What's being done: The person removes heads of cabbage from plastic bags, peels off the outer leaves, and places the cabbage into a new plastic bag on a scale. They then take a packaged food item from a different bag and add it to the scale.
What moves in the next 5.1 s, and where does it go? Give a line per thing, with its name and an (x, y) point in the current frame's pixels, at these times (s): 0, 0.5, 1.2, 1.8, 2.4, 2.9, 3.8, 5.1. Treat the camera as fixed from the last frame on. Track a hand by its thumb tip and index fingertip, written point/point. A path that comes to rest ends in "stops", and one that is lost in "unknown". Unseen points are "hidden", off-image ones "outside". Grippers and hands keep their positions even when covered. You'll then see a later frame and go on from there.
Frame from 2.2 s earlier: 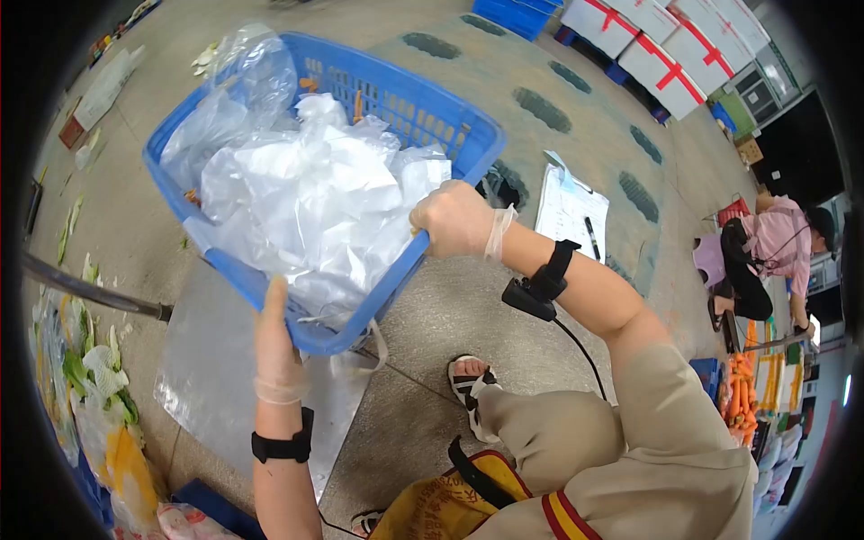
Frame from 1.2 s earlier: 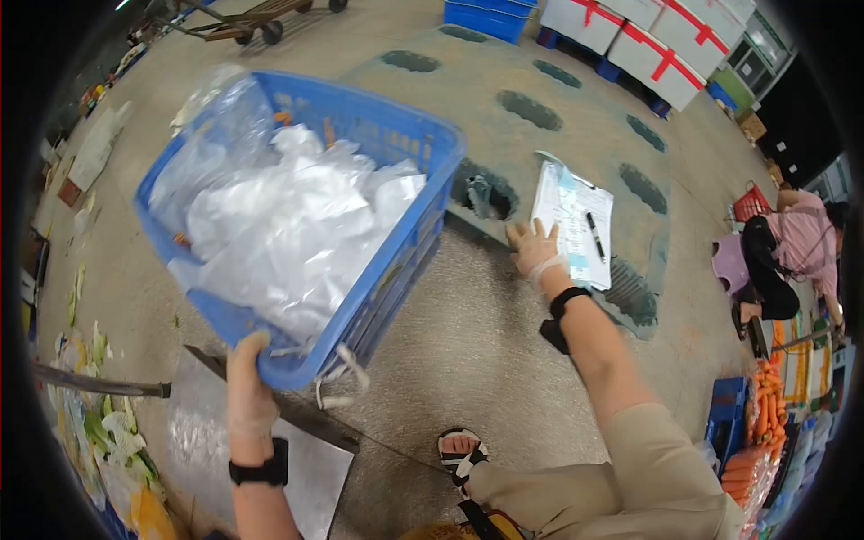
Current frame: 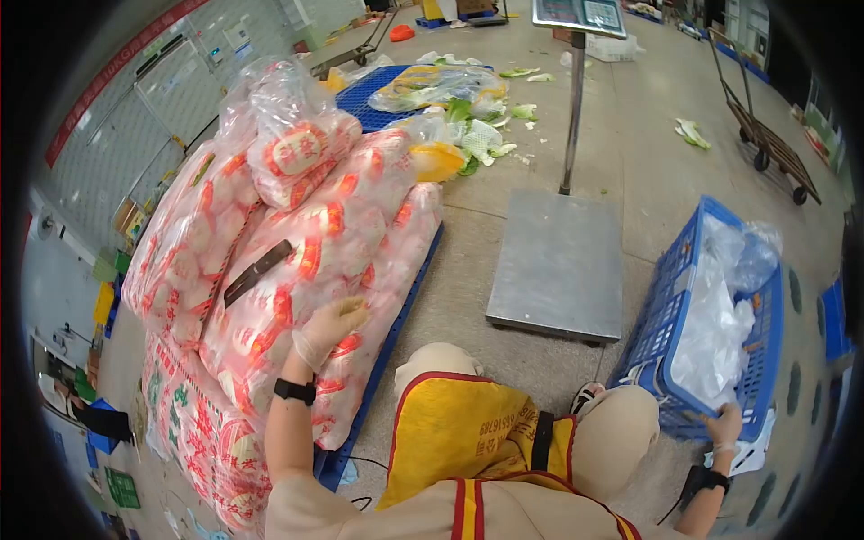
large clear bag of wrapped cabbages: (290, 135) (284, 123) (303, 126) (474, 241) (564, 305) (537, 353) (546, 357) (535, 357)
left hand: (365, 316)/(364, 303) (280, 124)/(263, 132) (285, 96)/(289, 111) (451, 162)/(452, 163) (514, 326)/(502, 334) (459, 373)/(450, 380) (499, 362)/(506, 334) (489, 373)/(483, 368)
right hand: (706, 416)/(723, 414) (747, 329)/(751, 337) (683, 300)/(692, 303) (514, 260)/(517, 195) (565, 366)/(562, 362) (519, 431)/(513, 430) (547, 378)/(547, 390) (506, 369)/(511, 359)

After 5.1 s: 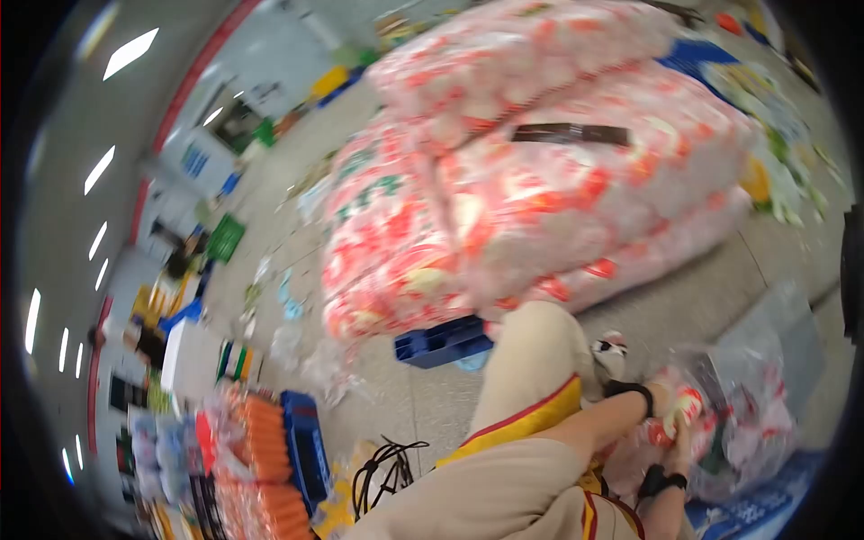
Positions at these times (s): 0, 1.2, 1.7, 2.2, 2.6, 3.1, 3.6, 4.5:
large clear bag of wrapped cabbages: (702, 425) (676, 451) stops
napa cabbage head: (679, 410) hidden hidden hidden hidden (760, 423) (782, 373) (777, 457)
red-printed cabbage wrapper: (679, 410) hidden hidden hidden hidden (760, 423) (782, 373) (777, 457)
left hand: (669, 402)/(666, 392) (649, 237)/(652, 231) (655, 264)/(659, 253) (611, 318)/(635, 282) (655, 385)/(684, 305) (732, 359)/(765, 389) (739, 332)/(770, 355) (736, 494)/(781, 422)

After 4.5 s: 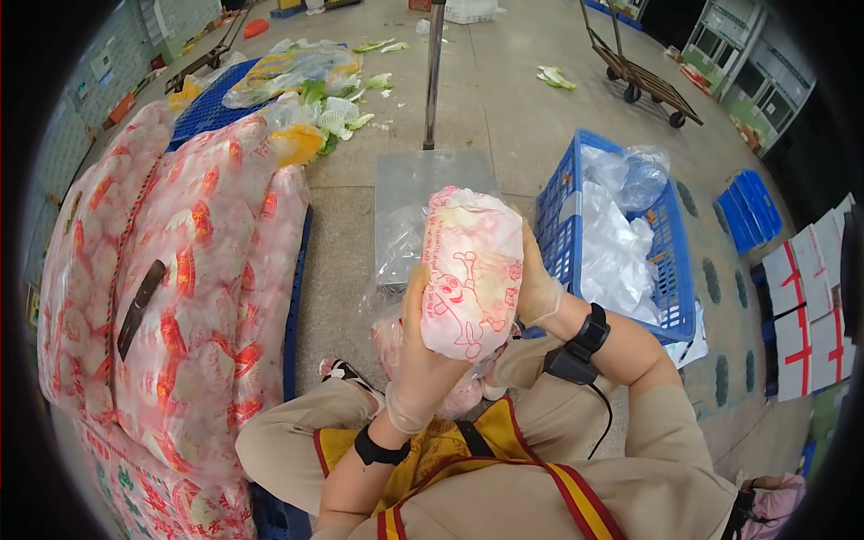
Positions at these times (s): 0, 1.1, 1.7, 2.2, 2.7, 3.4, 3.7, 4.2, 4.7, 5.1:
napa cabbage head: (471, 274) (435, 290) (440, 291) (436, 293) (432, 296) (437, 328) (405, 328) (406, 350) (392, 337) (394, 347)
red-printed cabbage wrapper: (471, 274) (435, 290) (440, 291) (436, 293) (432, 296) (437, 328) (405, 328) (405, 343) (386, 334) (392, 343)
left hand: (482, 334)/(427, 269) (386, 300)/(420, 282) (407, 304)/(426, 290) (393, 303)/(422, 287) (387, 306)/(420, 288) (373, 317)/(421, 291) (346, 327)/(389, 294) (376, 325)/(411, 313) (337, 322)/(377, 295) (342, 332)/(380, 309)
right hand: (520, 206)/(462, 213) (474, 237)/(439, 241) (468, 242)/(436, 248) (464, 247)/(433, 248) (460, 257)/(432, 252) (457, 290)/(427, 288) (424, 308)/(411, 284) (439, 367)/(394, 284) (426, 318)/(413, 297) (436, 348)/(430, 329)

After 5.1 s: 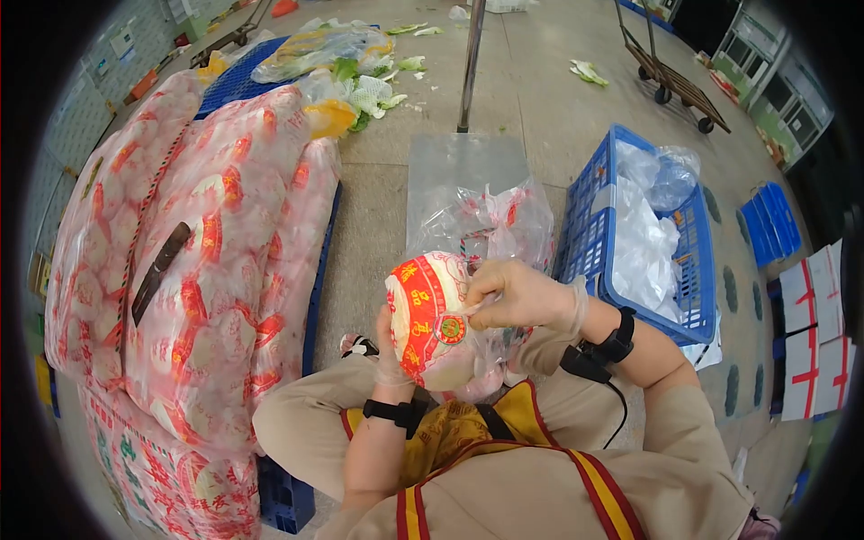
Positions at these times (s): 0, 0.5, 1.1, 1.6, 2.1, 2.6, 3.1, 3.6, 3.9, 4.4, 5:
napa cabbage head: (432, 321) (430, 314) (426, 304) (403, 318) (431, 342) (388, 304) (417, 306) (443, 299) (407, 327) (406, 318) (411, 319)
red-printed cabbage wrapper: (432, 317) (418, 320) (429, 307) (448, 313) (477, 337) (445, 326) (435, 255) (483, 249) (516, 239) (513, 304) (376, 220)
right hand: (479, 324)/(473, 305) (499, 336)/(491, 335) (467, 260)/(450, 254) (500, 243)/(502, 212) (492, 241)/(491, 246) (474, 370)/(464, 361) (479, 254)/(425, 276) (485, 258)/(471, 258) (568, 178)/(530, 179) (488, 286)/(478, 270) (382, 231)/(380, 201)

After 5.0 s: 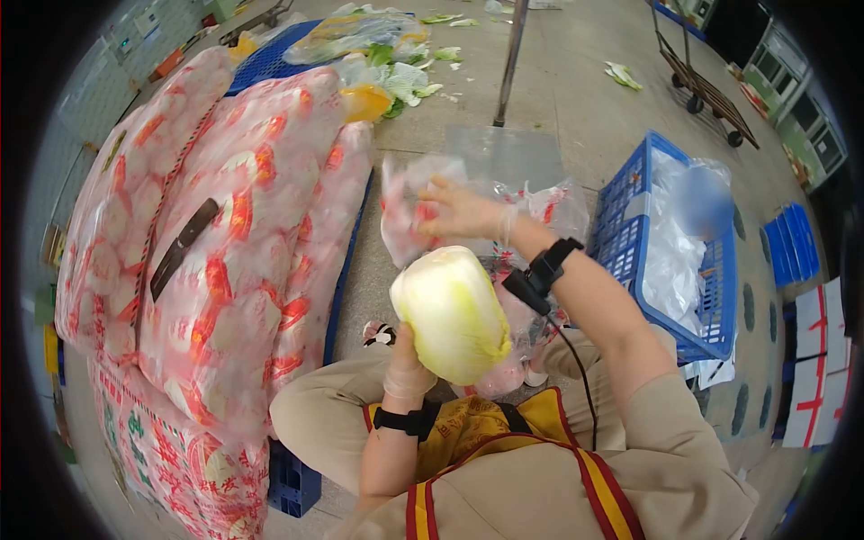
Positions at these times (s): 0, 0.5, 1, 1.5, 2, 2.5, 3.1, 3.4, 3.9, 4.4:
large clear bag of wrapped cabbages: (527, 290) (527, 290) (527, 290) (527, 290) (527, 290) (527, 290) (527, 290) (527, 290) (491, 340) (535, 327)
napa cabbage head: (451, 313) (432, 292) (445, 306) (438, 307) (442, 328) (420, 323) (430, 276) (436, 248) (443, 239) (499, 251)
red-printed cabbage wrapper: (416, 209) (375, 269) stops
outer cabbage leaf: hidden hidden hidden hidden (545, 230) (357, 297) stops
left hand: (390, 324)/(433, 292) (440, 315)/(381, 265) (403, 303)/(440, 280) (434, 325)/(409, 277) (385, 315)/(441, 288) (417, 328)/(430, 303) unknown
right hand: (425, 221)/(423, 190) (474, 282)/(437, 258) (459, 300)/(474, 238) (476, 330)/(474, 265) (534, 213)/(504, 197) (426, 339)/(402, 275) (534, 305)/(525, 239) (560, 208)/(568, 161) (490, 368)/(490, 362) (617, 246)/(606, 239)

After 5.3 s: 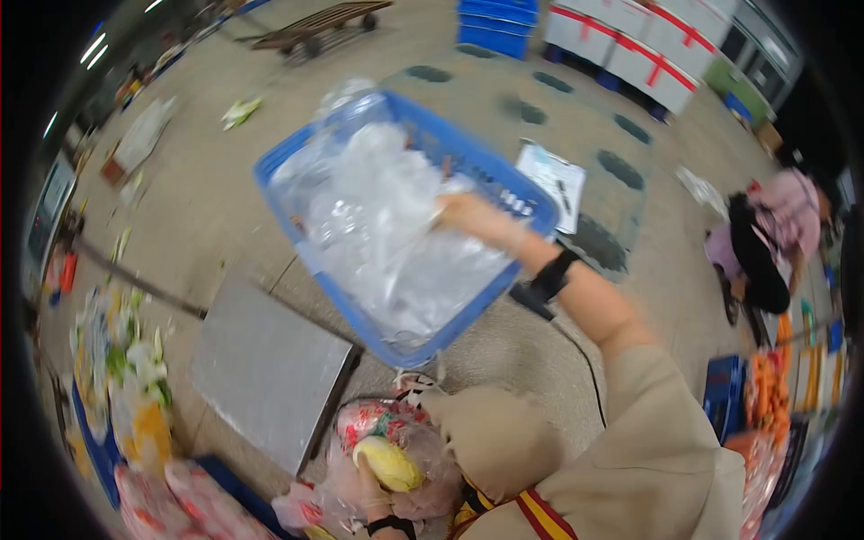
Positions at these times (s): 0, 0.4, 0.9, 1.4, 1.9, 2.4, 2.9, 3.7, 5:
translucent white plastic bag: (394, 216) (415, 250) (395, 283) (371, 301) (391, 298) (379, 319) (368, 325) (348, 365) (270, 388)
left hand: (357, 455)/(372, 448) (350, 452)/(344, 454) (383, 363)/(375, 349) (340, 359)/(355, 378) (345, 388)/(321, 359) (321, 372)/(331, 372) (318, 386)/(321, 384) (299, 389)/(314, 358) (143, 392)/(163, 396)
right hand: (436, 224)/(430, 220) (419, 324)/(411, 316) (435, 397)/(440, 386) (436, 312)/(430, 309) (438, 282)/(429, 272) (439, 204)/(430, 209) (454, 207)/(443, 196) (346, 236)/(361, 257) (396, 312)/(357, 273)

